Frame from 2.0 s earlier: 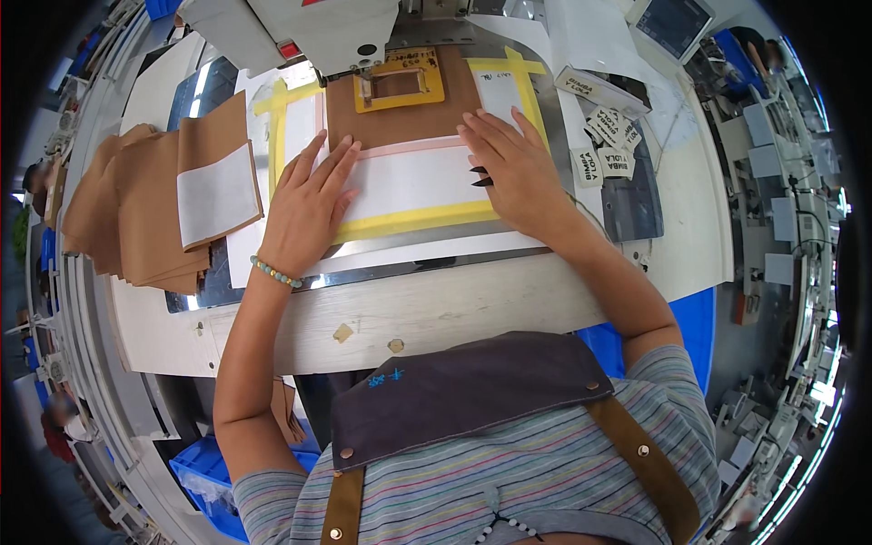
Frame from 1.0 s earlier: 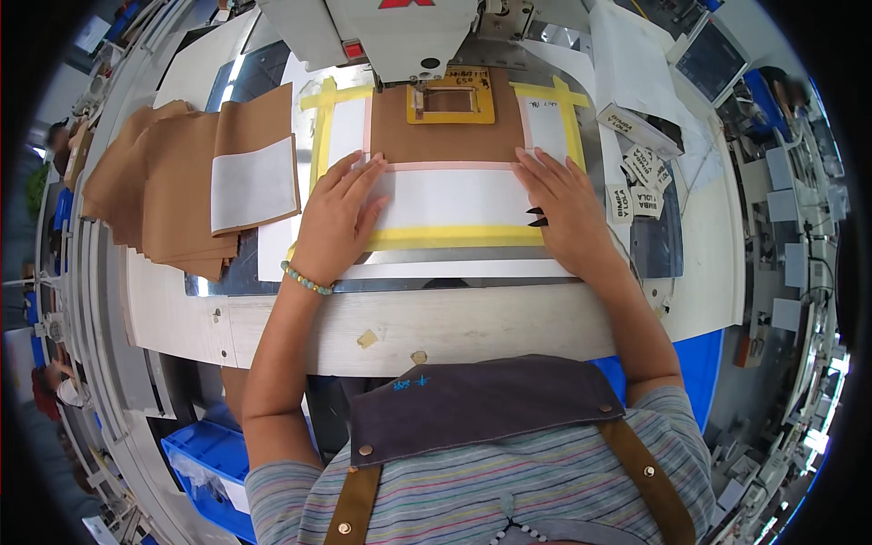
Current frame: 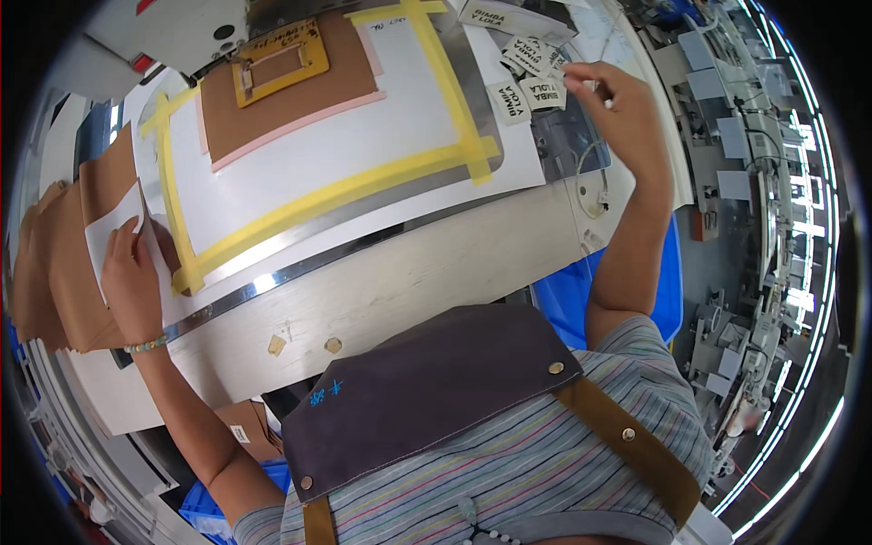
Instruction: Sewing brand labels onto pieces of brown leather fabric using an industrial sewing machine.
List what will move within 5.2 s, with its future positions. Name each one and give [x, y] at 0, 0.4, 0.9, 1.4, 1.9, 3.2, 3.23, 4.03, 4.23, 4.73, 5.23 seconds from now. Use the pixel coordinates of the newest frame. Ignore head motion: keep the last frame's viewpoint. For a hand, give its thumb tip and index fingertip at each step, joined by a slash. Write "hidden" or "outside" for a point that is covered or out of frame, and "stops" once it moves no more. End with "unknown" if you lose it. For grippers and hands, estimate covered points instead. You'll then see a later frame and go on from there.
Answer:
black thread snips: [485, 119] [510, 111] [332, 77] [299, 80] [331, 92] [302, 95] [302, 95] [324, 63] hidden hidden hidden
brown leather piece: [290, 101] [290, 101] [290, 101] [289, 99] [291, 97] [252, 78] stops
brown leather piece: [116, 211] [92, 245] [77, 250] stops
white brand label: [510, 102] [504, 95] [275, 61] [263, 65] [272, 65] [261, 64] [260, 64] [268, 30] [219, 54] stops
left hand: [136, 242]/[133, 221] [50, 311]/[34, 305] [230, 178]/[225, 148] [273, 129]/[268, 84] [275, 119]/[267, 80] [221, 141]/[223, 112] [221, 140]/[224, 111] [228, 126]/[228, 93] [237, 119]/[236, 84] [240, 121]/[240, 85] [244, 128]/[249, 87]
right hand: [570, 82]/[570, 69] [506, 113]/[517, 106] [334, 68]/[309, 58] [324, 63]/[291, 64] [336, 78]/[305, 66] [319, 79]/[279, 84] [317, 79]/[278, 84] [337, 57]/[300, 49] [392, 20]/[364, 1] [393, 14]/outside [382, 20]/[368, 6]

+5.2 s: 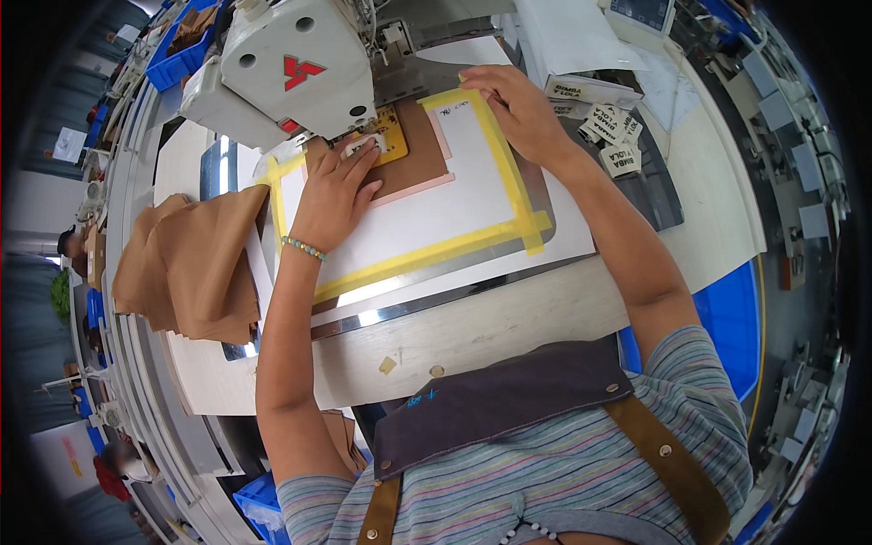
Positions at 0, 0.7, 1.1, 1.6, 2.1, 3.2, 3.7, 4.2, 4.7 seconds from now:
black thread snips: hidden hidden hidden hidden hidden [457, 132] [373, 195] [469, 140] [471, 143]
brown leather piece: [401, 166] [401, 166] [401, 166] [401, 166] [410, 170] [375, 203] [321, 275] [172, 400] [324, 429]
white brand label: [365, 144] [365, 144] [365, 144] [365, 144] [365, 144] [400, 209] [305, 261] [166, 410] [333, 441]
left hand: [371, 183]/[374, 149] [370, 173]/[372, 147] [342, 161]/[344, 140] [321, 176]/[301, 155] [359, 175]/[354, 159] [400, 253]/[402, 241] [294, 320]/[289, 306] [190, 423]/[177, 432] [340, 451]/[321, 458]
right hand: [481, 98]/[468, 85] [484, 96]/[470, 88] [485, 96]/[469, 88] [493, 84]/[471, 75] [450, 138]/[418, 130] [444, 148]/[444, 127] [371, 192]/[369, 177] [448, 154]/[447, 136] [452, 160]/[450, 145]

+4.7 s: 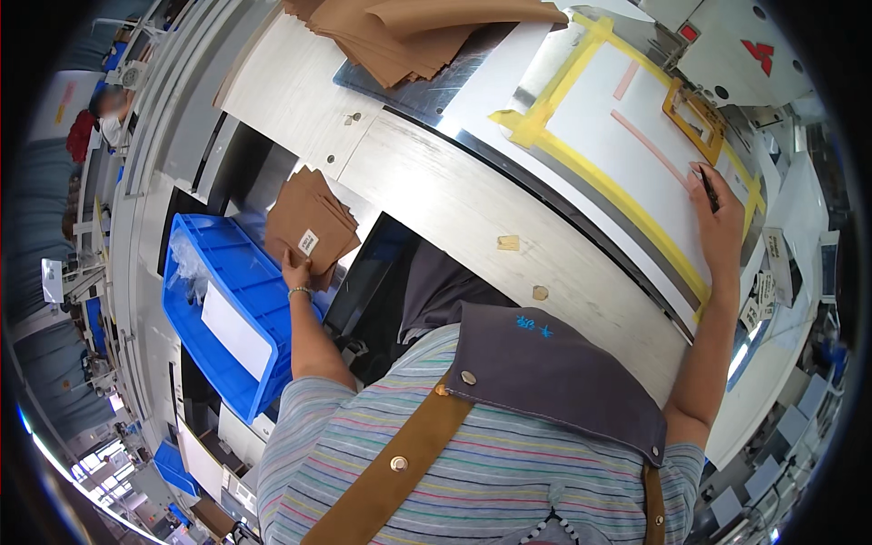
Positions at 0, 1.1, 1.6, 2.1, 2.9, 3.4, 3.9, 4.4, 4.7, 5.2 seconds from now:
black thread snips: [708, 188] [800, 427] hidden hidden [584, 185] [599, 132] [604, 145] [685, 216] [684, 241] [676, 245]
brown leather piece: [311, 225] [386, 253] stops
brown leather piece: [416, 25] outside [446, 1] outside [556, 78] [562, 54] [567, 55] [665, 137] stops
white brand label: [308, 241] hidden [341, 245] [341, 245] hidden hidden hidden hidden hidden hidden
left hand: [304, 254]/[281, 246] [448, 2]/outside outside outside [490, 62]/[488, 26] [492, 111]/[514, 94] [481, 96]/[497, 86] [600, 110]/[618, 109] [581, 128]/[612, 109] [577, 133]/[616, 111]

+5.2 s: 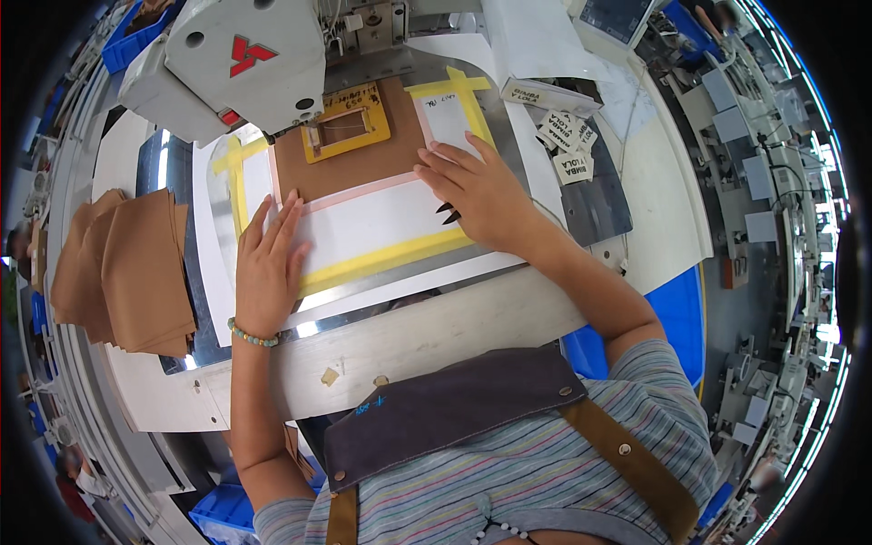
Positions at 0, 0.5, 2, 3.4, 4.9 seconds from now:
black thread snips: [448, 213] [455, 216] hidden hidden [359, 134]
white brand label: [572, 168] [572, 168] [397, 149] [340, 134] [338, 117]
left hand: [298, 244]/[297, 200] [296, 249]/[293, 209] [312, 250]/[315, 218] [329, 171]/[328, 146] [268, 220]/[274, 196]
right hand: [452, 195]/[420, 170] [458, 198]/[425, 177] [418, 141]/[415, 134] [384, 140]/[355, 133] [369, 123]/[336, 125]

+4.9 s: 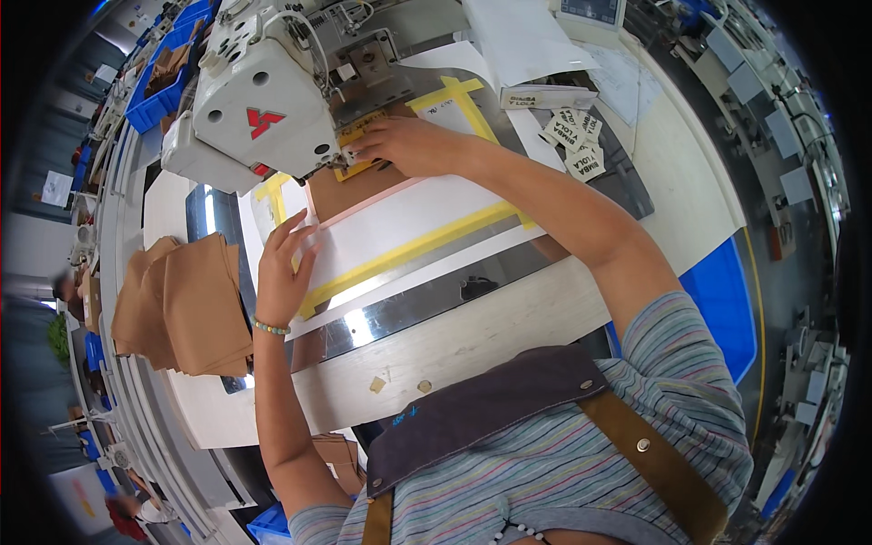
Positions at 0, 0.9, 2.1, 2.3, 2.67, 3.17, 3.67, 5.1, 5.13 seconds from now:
black thread snips: [383, 163] [412, 145] hidden hidden hidden hidden hidden [398, 246] [382, 230]
brown leather piece: [361, 188] [361, 188] [361, 188] [361, 188] [361, 188] [361, 188] [377, 198] [324, 254] [311, 260]
white brand label: [350, 155] [318, 180] [318, 180] [318, 180] [318, 180] [318, 180] [318, 180] [307, 273] [289, 279]
left hand: [311, 251]/[314, 229] [346, 208]/[339, 174] [346, 211]/[345, 185] [345, 204]/[345, 178] [332, 191]/[333, 171] [298, 209]/[277, 194] [340, 207]/[332, 188] [320, 273]/[322, 265] [303, 283]/[303, 274]
right hand: [390, 152]/[361, 159] [408, 143]/[382, 130] [414, 117]/[391, 113] [413, 116]/[394, 115] [416, 114]/[398, 113] [413, 121]/[394, 120] [419, 145]/[395, 140] [396, 257]/[391, 246] [388, 248]/[384, 233]

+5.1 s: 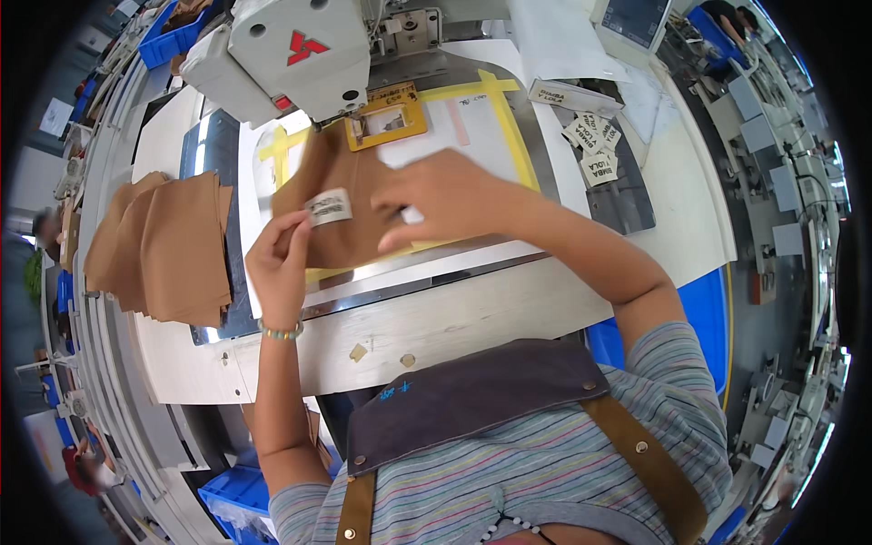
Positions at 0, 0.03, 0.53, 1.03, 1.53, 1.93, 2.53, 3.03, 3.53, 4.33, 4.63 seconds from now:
black thread snips: [403, 211] [391, 192] [433, 159] [471, 132] [470, 141] [478, 139] [521, 119] [500, 130] [506, 129] [492, 140] [468, 152]
brown leather piece: [334, 202] [321, 204] [279, 243] [195, 433] [285, 424] [296, 427] stops
brown leather piece: [184, 245] [184, 245] [184, 245] [184, 245] [184, 245] [184, 245] [184, 245] [185, 245] [180, 236] [183, 245] [148, 211]
white brand label: [328, 207] [310, 208] [261, 257] [190, 443] [288, 440] hidden hidden hidden hidden hidden hidden
left hand: [316, 227]/[319, 220] [296, 235]/[298, 225] [244, 278]/[236, 259] [205, 471]/[188, 475] [286, 449]/[278, 466] [216, 300]/[201, 291] [227, 283]/[222, 267] [225, 284]/[219, 278] [178, 283]/[185, 273] [225, 284]/[222, 274] [149, 285]/[151, 281]
right hand: [400, 222]/[396, 210] [393, 212]/[391, 197] [346, 191]/[350, 179] [450, 142]/[448, 132] [452, 153]/[445, 141] [457, 152]/[452, 137] [499, 124]/[491, 115] [479, 140]/[472, 128] [484, 139]/[475, 129] [492, 148]/[483, 128] [466, 166]/[446, 139]

